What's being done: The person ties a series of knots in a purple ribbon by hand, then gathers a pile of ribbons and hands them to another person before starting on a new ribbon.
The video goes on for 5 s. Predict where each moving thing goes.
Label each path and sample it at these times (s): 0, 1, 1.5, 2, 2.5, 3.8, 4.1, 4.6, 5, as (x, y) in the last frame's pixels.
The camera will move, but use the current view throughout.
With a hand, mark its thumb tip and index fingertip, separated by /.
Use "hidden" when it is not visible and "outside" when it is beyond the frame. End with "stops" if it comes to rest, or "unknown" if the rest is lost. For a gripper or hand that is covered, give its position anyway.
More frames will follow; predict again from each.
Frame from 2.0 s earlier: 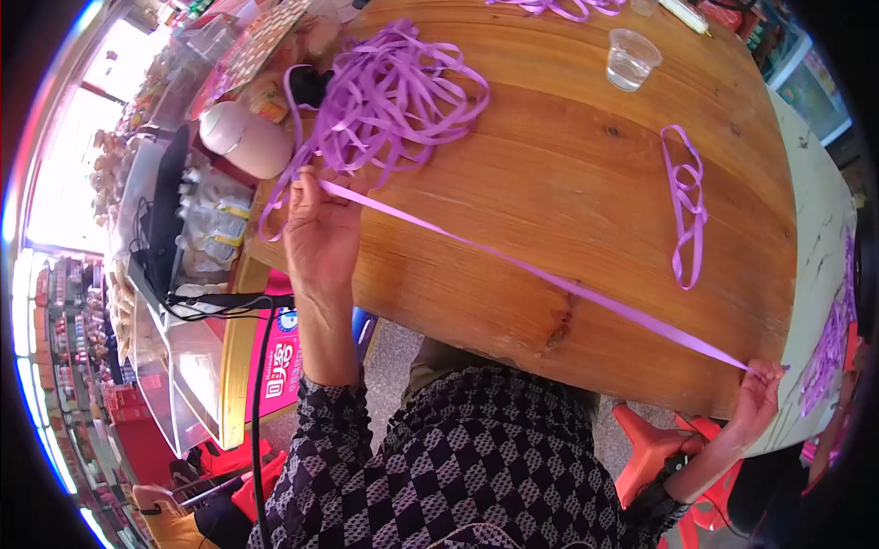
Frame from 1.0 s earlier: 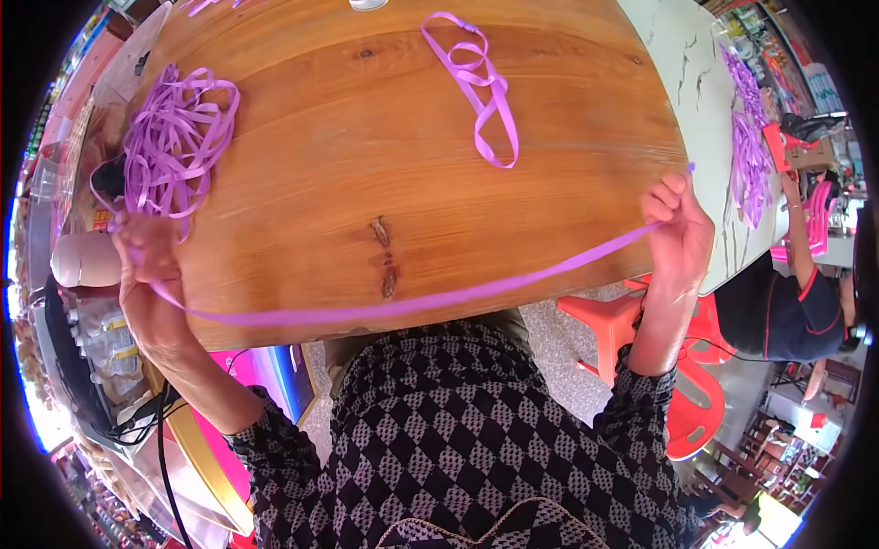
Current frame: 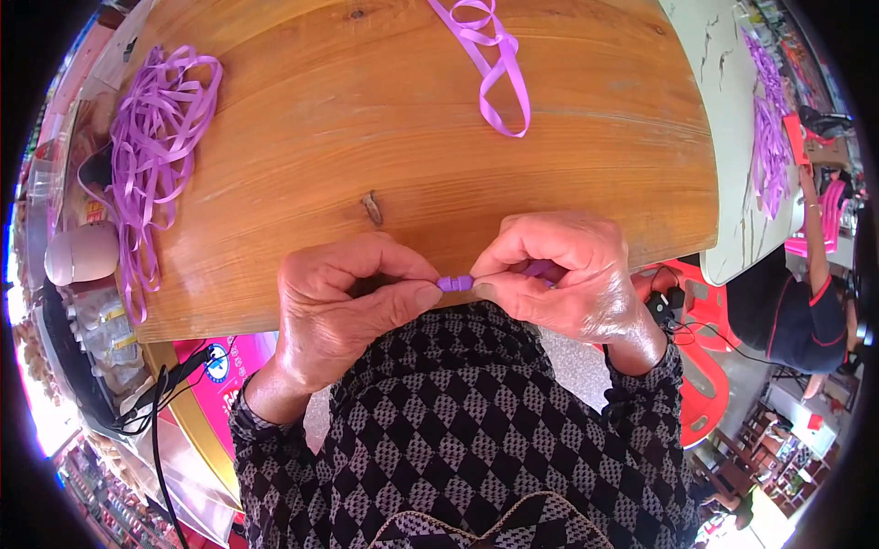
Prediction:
purple ribbon with clasp: (455, 283) (454, 265) (452, 265) (455, 279) (355, 161) hidden hidden hidden hidden
purple ribbon with clasp: (494, 62) (494, 62) (494, 62) (494, 62) (494, 62) (464, 83) (439, 107) (464, 186) (463, 122)
left hand: (445, 297)/(426, 280) (440, 281)/(434, 259) (440, 275)/(433, 259) (452, 285)/(441, 272) (256, 165)/(270, 147) (433, 105)/(436, 79) (417, 114)/(411, 102) (425, 170)/(416, 165) (497, 212)/(491, 196)
right hand: (488, 285)/(490, 279) (461, 273)/(467, 245) (465, 271)/(474, 256) (466, 283)/(472, 274) (483, 239)/(488, 166) (489, 227)/(496, 223) (538, 167)/(543, 161) (452, 221)/(468, 212) (534, 218)/(540, 181)

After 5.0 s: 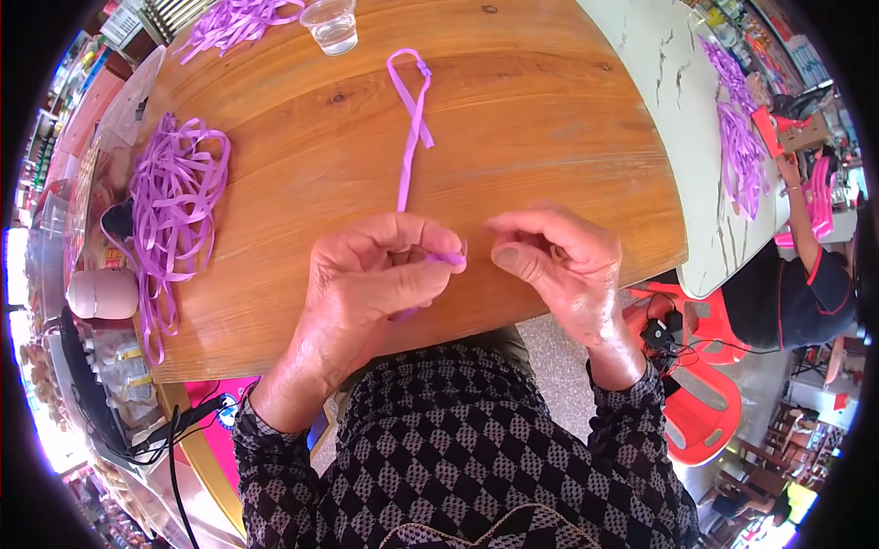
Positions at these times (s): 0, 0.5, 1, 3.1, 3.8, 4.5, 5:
purple ribbon with clasp: (404, 195) (471, 280) (467, 276) (429, 251) (438, 246) (433, 242) (395, 248)
left hand: (443, 259)/(443, 247) (436, 282)/(445, 248) (436, 303)/(440, 300) (440, 329)/(445, 320) (448, 300)/(452, 285) (454, 314)/(460, 283) (432, 319)/(429, 309)
right hand: (488, 261)/(489, 230) (507, 242)/(502, 239) (515, 242)/(512, 241) (461, 317)/(464, 306) (469, 308)/(474, 292) (486, 302)/(497, 299) (485, 305)/(495, 307)

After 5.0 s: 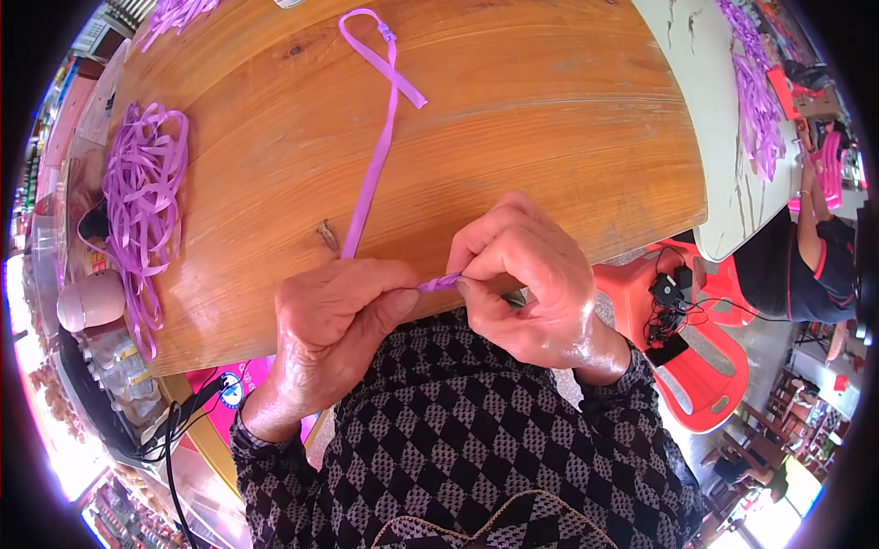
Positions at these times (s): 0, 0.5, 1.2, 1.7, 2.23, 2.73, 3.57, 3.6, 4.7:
purple ribbon with clasp: (361, 214) (393, 215) (406, 220) (411, 219) (425, 220) (426, 224) (417, 220) stops
left hand: (410, 296)/(406, 284) (434, 293)/(435, 287) (448, 290)/(452, 270) (441, 293)/(444, 280) (460, 283)/(465, 271) (449, 303)/(446, 304) (454, 290)/(454, 287) (454, 287)/(455, 286) (462, 296)/(462, 299)
right hand: (474, 275)/(484, 280) (477, 272)/(477, 275) (472, 275)/(476, 271) (483, 275)/(485, 270) (475, 295)/(476, 260) (474, 309)/(489, 287) (464, 308)/(471, 273) (464, 308)/(471, 269) (500, 276)/(489, 278)

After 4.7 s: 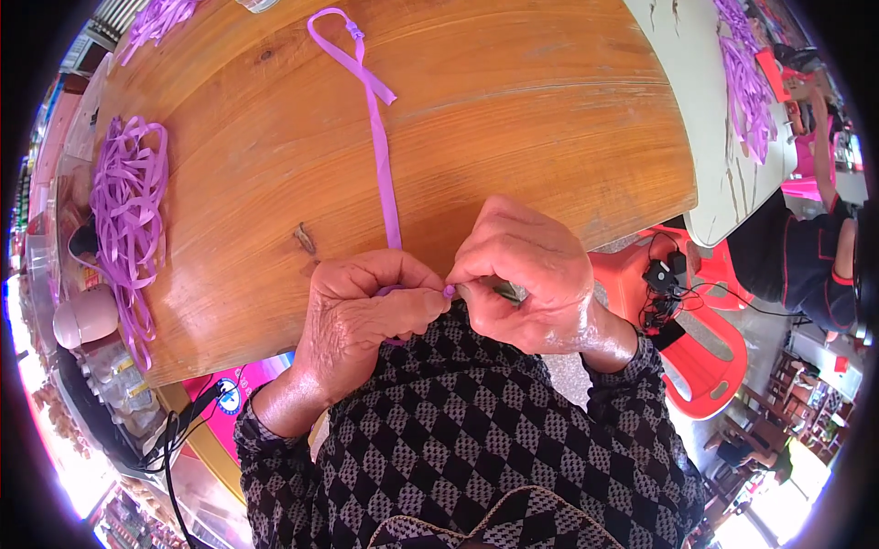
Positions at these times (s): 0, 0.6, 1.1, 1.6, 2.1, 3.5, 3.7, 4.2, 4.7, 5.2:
purple ribbon with clasp: (390, 217) (390, 220) (390, 234) (380, 222) (261, 146) (262, 305) (267, 302) (270, 272) (273, 275) (259, 300)
left hand: (438, 294)/(439, 297) (437, 296)/(434, 303) (423, 316)/(418, 317) (407, 365)/(397, 360) (141, 218)/(132, 207) (420, 258)/(427, 261) (426, 281)/(427, 275) (393, 254)/(380, 236) (393, 260)/(383, 241) (398, 270)/(398, 279)
right hand: (477, 272)/(463, 275) (448, 317)/(446, 272) (479, 299)/(482, 294) (476, 339)/(467, 324) (383, 88)/(386, 77) (430, 245)/(431, 221) (429, 232)/(440, 202) (419, 240)/(421, 216) (405, 260)/(414, 223) (423, 268)/(417, 237)

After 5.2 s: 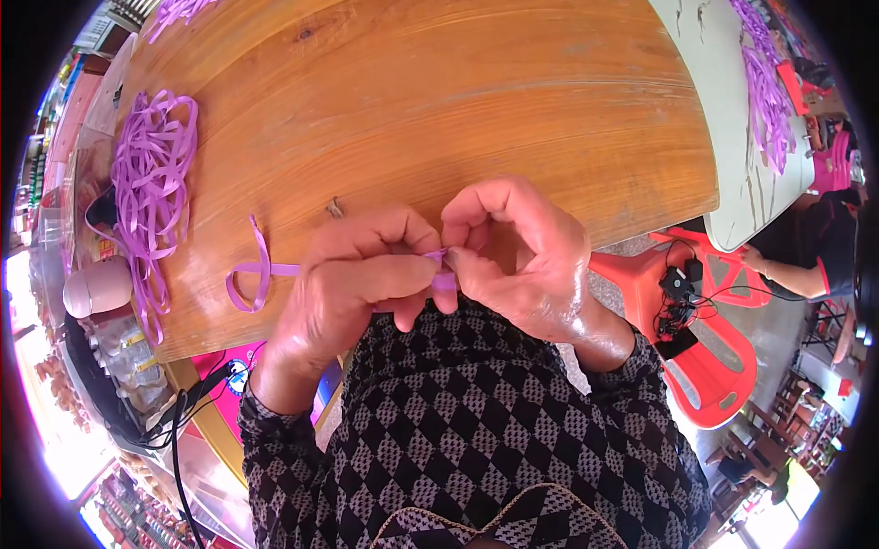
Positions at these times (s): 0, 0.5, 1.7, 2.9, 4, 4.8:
purple ribbon with clasp: (288, 270) (288, 278) (427, 251) (479, 228) (477, 249) (470, 274)
left hand: (435, 248)/(432, 258) (432, 231)/(439, 235) (418, 255)/(424, 202) (469, 240)/(469, 225) (464, 252)/(472, 242) (461, 263)/(463, 263)
right hand: (457, 249)/(453, 218) (465, 262)/(467, 223) (503, 241)/(510, 244) (497, 228)/(510, 220) (501, 238)/(506, 233) (480, 281)/(496, 262)

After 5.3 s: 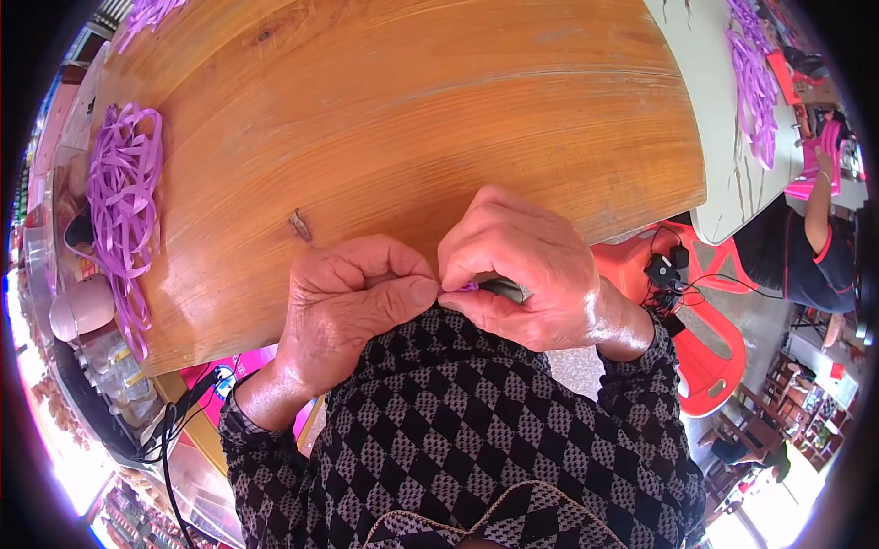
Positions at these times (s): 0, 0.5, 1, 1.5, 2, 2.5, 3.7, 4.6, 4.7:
purple ribbon with clasp: (467, 287) (446, 300) (456, 293) (456, 321) (454, 256) (399, 307) (338, 183) (361, 165) (343, 180)
left hand: (429, 282)/(432, 282) (426, 309)/(417, 302) (426, 293)/(423, 290) (427, 335)/(415, 324) (362, 317)/(369, 303) (401, 319)/(401, 243) (124, 307)/(141, 322) (141, 315)/(131, 279) (144, 311)/(130, 270)
right hand: (458, 285)/(465, 282) (466, 309)/(483, 291) (452, 325)/(470, 278) (490, 327)/(511, 301) (593, 182)/(608, 165) (422, 334)/(407, 288) (738, 102)/(731, 102) (718, 108)/(709, 100) (718, 110)/(706, 101)

